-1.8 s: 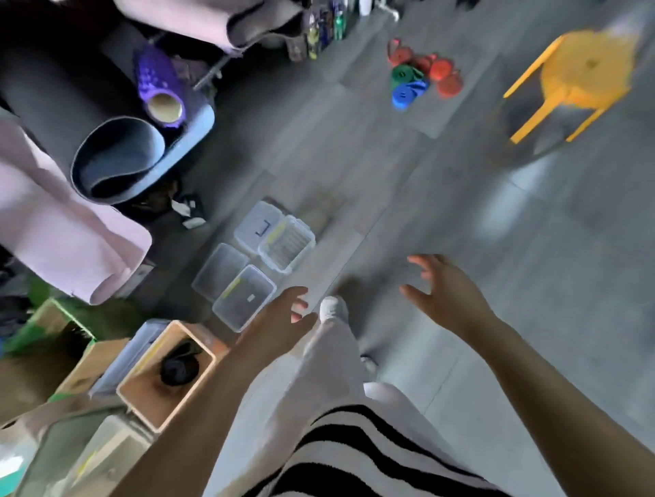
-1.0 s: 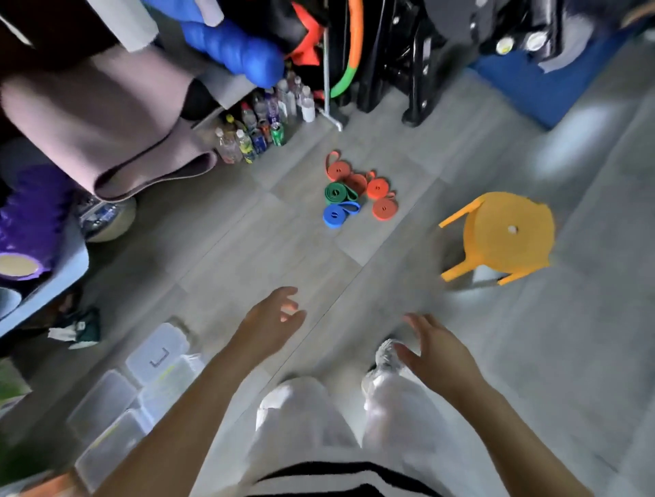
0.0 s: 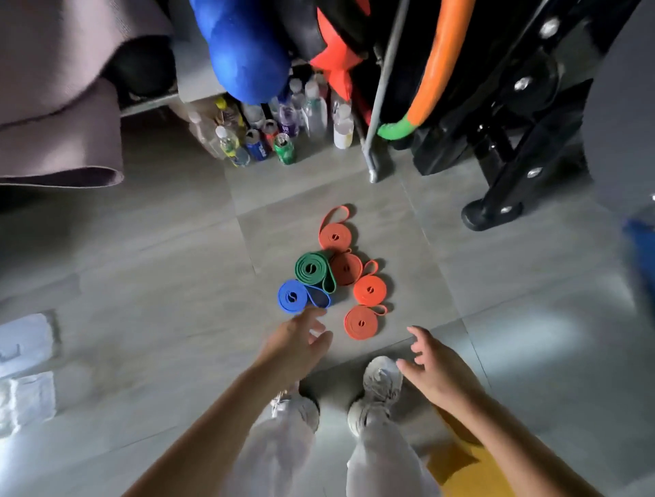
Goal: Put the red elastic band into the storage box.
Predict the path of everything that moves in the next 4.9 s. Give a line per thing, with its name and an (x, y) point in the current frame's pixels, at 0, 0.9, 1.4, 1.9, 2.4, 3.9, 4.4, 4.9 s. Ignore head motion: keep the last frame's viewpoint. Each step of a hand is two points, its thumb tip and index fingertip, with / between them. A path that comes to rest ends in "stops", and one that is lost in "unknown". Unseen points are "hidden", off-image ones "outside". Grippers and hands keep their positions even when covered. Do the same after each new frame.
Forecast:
red coiled elastic band: (360, 323) (364, 326) (371, 316) (372, 291) (376, 290) (357, 274) (369, 271) (364, 234)
red coiled elastic band: (369, 291) (369, 291) (369, 291) (369, 284) (368, 277) (346, 266) (363, 261) hidden
red coiled elastic band: (346, 268) (346, 268) (346, 268) (346, 268) (346, 268) (339, 268) (361, 256) hidden
left hand: (328, 331)/(326, 310) (355, 320)/(350, 314) (358, 316)/(357, 310) (358, 295)/(352, 293) (366, 290)/(360, 284) (352, 279)/(345, 281) (363, 274)/(358, 264) (341, 230)/(342, 236)
right hand: (396, 358)/(407, 326) (371, 320)/(378, 307) (379, 309)/(383, 303) (374, 278)/(371, 259) (374, 292)/(377, 269) (352, 279)/(340, 255) (367, 276)/(367, 257) (363, 232)/(365, 225)

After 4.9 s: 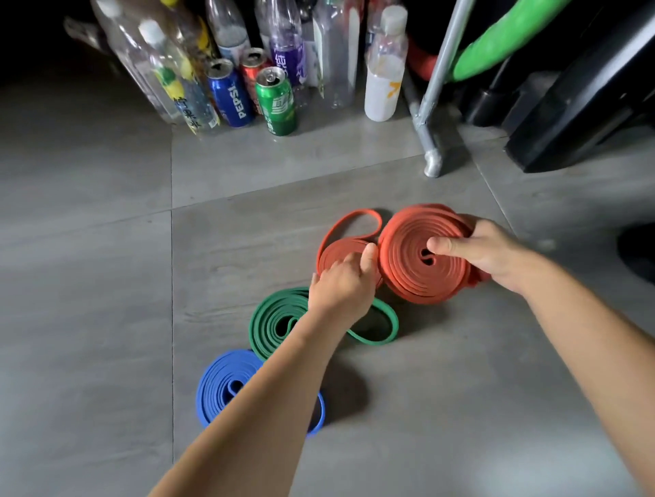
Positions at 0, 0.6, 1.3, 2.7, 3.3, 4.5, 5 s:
red coiled elastic band: (425, 256) (351, 263) (350, 264) hidden hidden hidden hidden
red coiled elastic band: (345, 258) (349, 222) hidden hidden hidden hidden hidden
left hand: (369, 241)/(368, 260) (352, 293)/(338, 312) (343, 257)/(330, 261) unknown
right hand: (427, 247)/(426, 237) (342, 257)/(346, 234) (337, 252)/(354, 234) unknown

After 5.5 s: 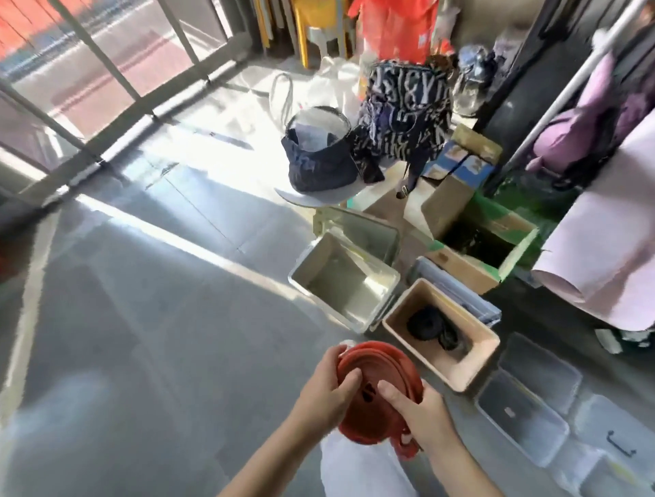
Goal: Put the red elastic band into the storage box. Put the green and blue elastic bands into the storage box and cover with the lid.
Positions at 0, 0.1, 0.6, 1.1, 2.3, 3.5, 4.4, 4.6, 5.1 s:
red coiled elastic band: (372, 394) (350, 341) (329, 262) (342, 281) (350, 248) hidden hidden hidden hidden
left hand: (360, 368)/(357, 350) (341, 322)/(336, 314) (327, 255)/(324, 254) (341, 275)/(341, 274) (345, 249)/(347, 248) outside unknown
right hand: (373, 387)/(384, 383) (353, 335)/(363, 336) (334, 262)/(339, 267) (345, 280)/(349, 286) (346, 296)/(362, 303) outside unknown

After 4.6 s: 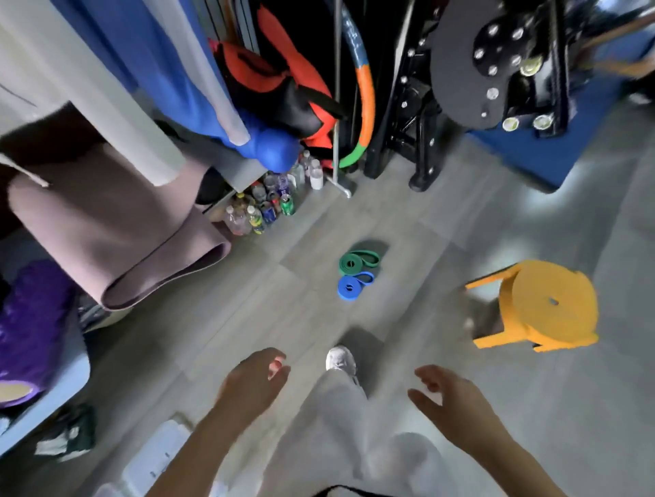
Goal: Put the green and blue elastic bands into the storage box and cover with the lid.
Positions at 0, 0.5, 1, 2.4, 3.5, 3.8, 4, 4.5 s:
green coiled elastic band: (352, 264) (352, 264) (352, 264) (349, 269) (349, 255) (359, 237) (368, 229) (384, 290)
blue coiled elastic band: (350, 288) (350, 288) (350, 288) (352, 289) (341, 287) (336, 281) (350, 284) (411, 382)
left hand: (285, 368)/(285, 360) (339, 248)/(334, 247) (361, 296)/(359, 298) (344, 290)/(343, 292) (333, 284)/(325, 280) (326, 282)/(316, 270) (338, 288)/(328, 276) (389, 398)/(361, 385)
right hand: (407, 394)/(412, 374) (414, 246)/(411, 245) (386, 261)/(385, 258) (351, 265)/(357, 257) (350, 256)/(352, 255) (360, 238)/(362, 234) (370, 230)/(370, 224) (394, 291)/(389, 282)

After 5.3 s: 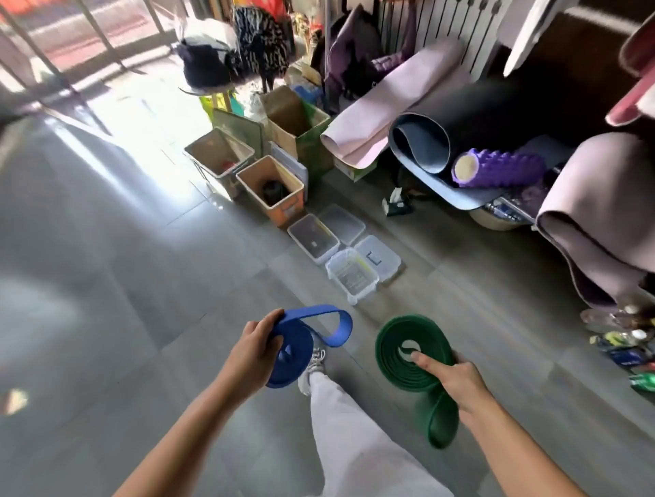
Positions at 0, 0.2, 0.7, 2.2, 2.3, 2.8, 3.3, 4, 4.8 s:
green coiled elastic band: (412, 353) (380, 286) (352, 198) (318, 230) (314, 229) (311, 242) (312, 236) stops
blue coiled elastic band: (287, 351) (271, 274) (259, 179) (282, 237) (283, 238) (282, 241) (295, 238) (351, 252) (350, 277)
left hand: (274, 333)/(282, 306) (260, 258)/(270, 239) (255, 163)/(265, 155) (287, 231)/(296, 228) (288, 232)/(296, 229) (285, 236)/(293, 233) (299, 232)/(306, 228) (354, 245)/(361, 243) (348, 255)/(355, 251)
right hand: (409, 357)/(420, 352) (377, 286)/(388, 290) (348, 197)/(356, 206) (316, 229)/(320, 232) (312, 228)/(317, 230) (309, 239)/(326, 243) (315, 229)/(309, 230) (355, 253)/(359, 250) (356, 276)/(364, 279)

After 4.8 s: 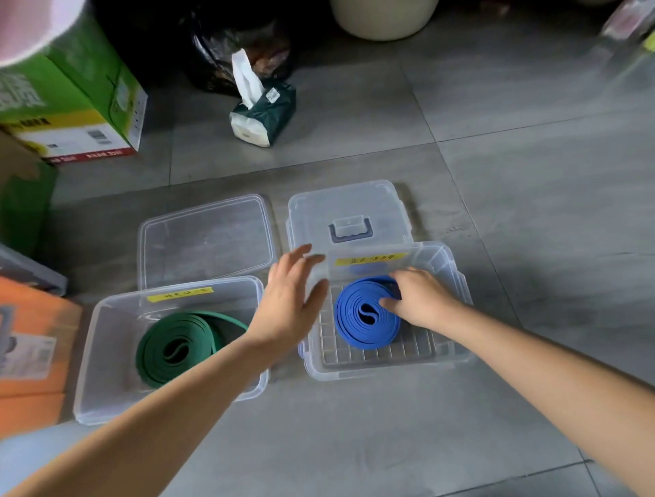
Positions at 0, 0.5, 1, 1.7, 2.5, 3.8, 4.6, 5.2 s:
translucent lid with handle: (348, 225) (350, 223) (360, 202) (387, 305) (383, 309) (405, 289) stops
clear flat plastic lid: (207, 244) (207, 244) (207, 244) (207, 244) (207, 244) (205, 243) (134, 211) (186, 331)
left hand: (322, 277)/(321, 252) (299, 222)/(302, 236) (303, 207)/(303, 208) (315, 326)/(291, 320) (315, 305)/(307, 331) (132, 272)/(135, 275) (37, 244)/(7, 212) (85, 307)/(91, 303)
right hand: (377, 298)/(389, 282) (399, 224)/(415, 222) (418, 214)/(420, 216) (454, 328)/(480, 319) (449, 302)/(462, 315) (240, 253)/(256, 253) (206, 219)/(203, 202) (237, 277)/(252, 299)

